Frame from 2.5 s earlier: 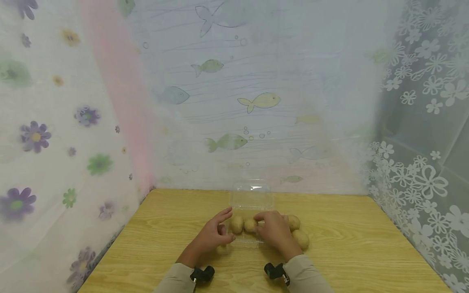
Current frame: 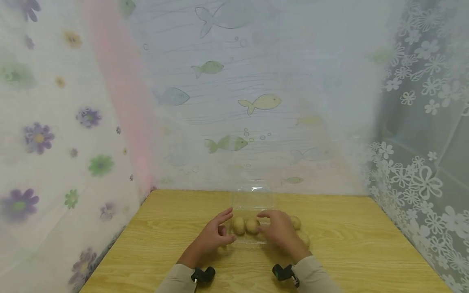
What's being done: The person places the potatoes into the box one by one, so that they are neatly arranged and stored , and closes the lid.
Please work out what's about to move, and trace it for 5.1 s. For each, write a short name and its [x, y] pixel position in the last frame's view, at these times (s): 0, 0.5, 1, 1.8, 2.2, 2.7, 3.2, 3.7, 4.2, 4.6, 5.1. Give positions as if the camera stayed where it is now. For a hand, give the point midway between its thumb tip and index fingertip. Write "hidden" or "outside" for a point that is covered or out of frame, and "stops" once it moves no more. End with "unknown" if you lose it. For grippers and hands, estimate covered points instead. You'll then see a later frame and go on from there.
oval yellow potato: [295, 222] [295, 222] [295, 222] [295, 222] [294, 227] [295, 227] [295, 227] [300, 225] [304, 226] [308, 228] [319, 234]
left hand: [233, 223] [233, 223] [234, 224] [234, 227] [235, 229] stops
right hand: [254, 222] [266, 218] [280, 212] [289, 217] [290, 222] [290, 224] [292, 223] [297, 221] [300, 222] [304, 223] [315, 226]

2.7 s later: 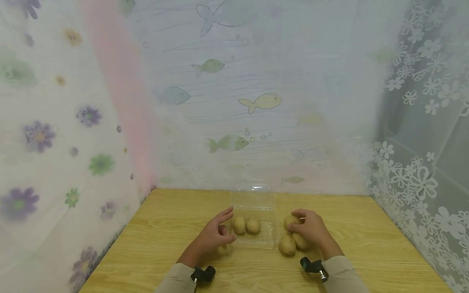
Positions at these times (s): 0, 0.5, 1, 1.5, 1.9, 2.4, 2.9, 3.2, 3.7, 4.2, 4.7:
oval yellow potato: [292, 223] [292, 223] [297, 221] [301, 222] [305, 224] [316, 231] [320, 232] stops
left hand: [233, 223] [233, 223] [233, 222] [232, 222] [232, 222] [234, 225] [235, 231] stops
right hand: [287, 220] [289, 219] [294, 218] [297, 218] [301, 220] [312, 223] [312, 221] [315, 225] [315, 229] stops

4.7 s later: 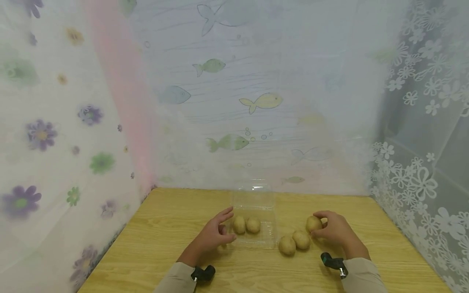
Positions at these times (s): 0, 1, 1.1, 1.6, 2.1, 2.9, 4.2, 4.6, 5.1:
oval yellow potato: [314, 225] [306, 212] [305, 210] [291, 194] [290, 201] [284, 216] [273, 224] [270, 225] [270, 226]
left hand: [233, 222] [231, 216] [231, 216] [228, 206] [231, 215] [236, 229] stops
right hand: [310, 224] [300, 210] [300, 208] [285, 192] [285, 199] [279, 215] [268, 224] [265, 224] [265, 227]

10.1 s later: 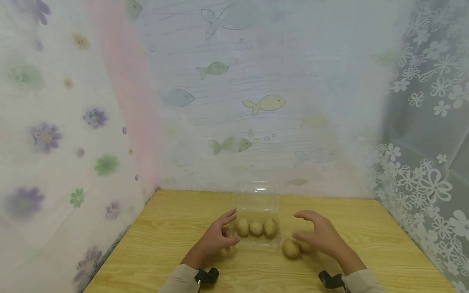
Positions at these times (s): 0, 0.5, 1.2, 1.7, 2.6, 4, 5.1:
plump yellow potato: [306, 244] [306, 244] [305, 242] [303, 240] [303, 240] [302, 235] [290, 221]
right hand: [291, 223] [300, 224] [298, 236] [297, 236] [298, 237] [299, 232] [285, 219]

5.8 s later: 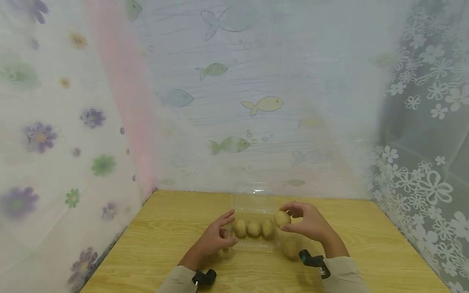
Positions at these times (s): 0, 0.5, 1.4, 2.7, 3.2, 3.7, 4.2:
plump yellow potato: [282, 219] [275, 219] [264, 222] [250, 229] [248, 232] [245, 233] [243, 234]
right hand: [277, 218] [270, 218] [259, 222] [246, 229] [243, 230] stops

